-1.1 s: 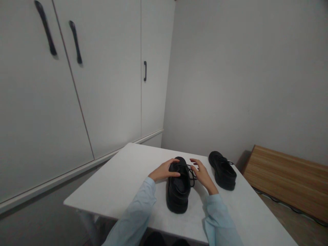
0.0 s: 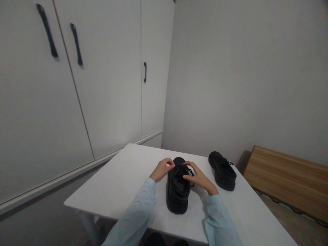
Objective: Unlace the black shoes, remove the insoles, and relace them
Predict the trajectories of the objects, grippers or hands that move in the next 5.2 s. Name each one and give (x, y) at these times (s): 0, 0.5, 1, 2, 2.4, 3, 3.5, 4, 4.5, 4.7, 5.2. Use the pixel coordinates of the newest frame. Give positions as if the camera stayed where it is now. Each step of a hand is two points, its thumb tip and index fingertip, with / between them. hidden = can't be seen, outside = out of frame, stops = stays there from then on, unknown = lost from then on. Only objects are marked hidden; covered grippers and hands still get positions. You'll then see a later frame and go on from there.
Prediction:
black shoelace: (182, 169) (182, 169) (182, 169) (180, 168) (180, 167) (173, 162) (171, 160) (171, 160) (176, 165) (177, 166) (174, 163)
left hand: (175, 165)/(174, 166) (175, 163)/(174, 165) (176, 167)/(173, 162) (174, 168)/(173, 161) (174, 169)/(172, 164) (171, 160)/(166, 158) (167, 155)/(163, 153) (169, 156)/(165, 153) (174, 167)/(171, 161) (174, 169)/(172, 164) (169, 163)/(172, 162)

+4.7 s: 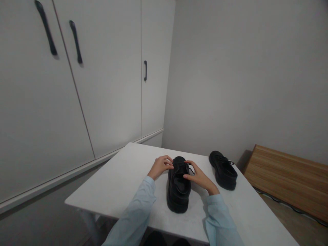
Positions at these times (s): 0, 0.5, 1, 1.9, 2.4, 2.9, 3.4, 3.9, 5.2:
black shoelace: (177, 165) (174, 162) (173, 159) (184, 165) (190, 166) (195, 166) (191, 167) (191, 169) (186, 166)
left hand: (174, 168)/(172, 163) (169, 162)/(172, 161) (167, 156)/(170, 155) (180, 165)/(179, 163) (181, 165)/(179, 161) (175, 159)/(174, 159) (173, 164)/(174, 164) (174, 164)/(174, 164) (173, 158)/(172, 161)
right hand: (184, 176)/(184, 163) (184, 176)/(184, 163) (184, 175)/(184, 162) (183, 168)/(182, 162) (189, 162)/(187, 162) (197, 160)/(195, 160) (193, 167)/(191, 167) (197, 164)/(193, 161) (185, 172)/(186, 163)

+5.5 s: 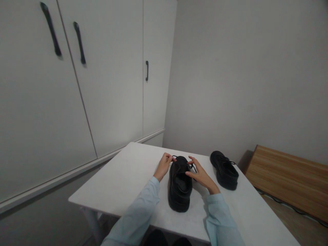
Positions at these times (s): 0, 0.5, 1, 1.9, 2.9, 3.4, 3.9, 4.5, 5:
black shoelace: (183, 163) (183, 163) (186, 166) (171, 161) (167, 154) (171, 159) (173, 163) (170, 158) (164, 153)
left hand: (173, 156)/(171, 158) (173, 156)/(171, 158) (174, 161)/(173, 162) (165, 161)/(167, 163) (162, 149)/(163, 151) (174, 156)/(172, 158) (174, 165)/(175, 163) (167, 158)/(168, 159) (160, 152)/(161, 153)

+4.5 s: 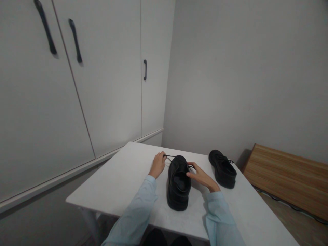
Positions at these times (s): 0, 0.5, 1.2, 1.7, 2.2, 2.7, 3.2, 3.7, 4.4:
black shoelace: (168, 157) (163, 152) (157, 150) (156, 156) (169, 162) (159, 146) (143, 153) (141, 156) (141, 156)
left hand: (165, 158)/(167, 158) (159, 151)/(160, 152) (151, 148)/(152, 149) (155, 146)/(156, 147) (174, 162)/(174, 159) (160, 149)/(159, 146) (153, 154)/(148, 150) (153, 154)/(153, 147) (187, 182)/(186, 180)

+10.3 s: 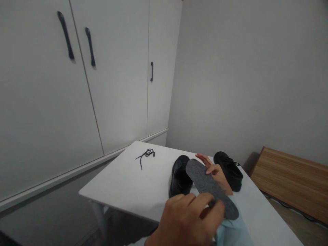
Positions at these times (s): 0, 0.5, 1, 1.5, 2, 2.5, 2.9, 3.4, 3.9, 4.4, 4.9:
black leather shoe: (180, 179) (180, 179) (180, 179) (183, 183) (184, 182) (183, 182) (184, 182) (184, 182) (184, 181) (186, 181) (187, 181)
gray insole: (209, 187) (188, 177) (187, 174) (175, 165) (152, 154) (147, 157) stops
left hand: (214, 209)/(219, 206) (177, 192)/(190, 198) (180, 177)/(180, 167) (168, 165)/(170, 157) (146, 156)/(147, 153) (140, 160)/(141, 157) (139, 160)/(139, 156) (168, 161)/(169, 157) (186, 194)/(191, 185) (187, 195)/(193, 189) (185, 195)/(193, 184)
right hand: (207, 177)/(208, 175) (193, 166)/(193, 165) (194, 166)/(193, 162) (189, 168)/(191, 155) (189, 169)/(187, 163) (189, 169)/(187, 163) (189, 169)/(187, 163) (189, 169)/(187, 163) (191, 165)/(188, 163) (194, 162)/(192, 163) (195, 165)/(194, 168)

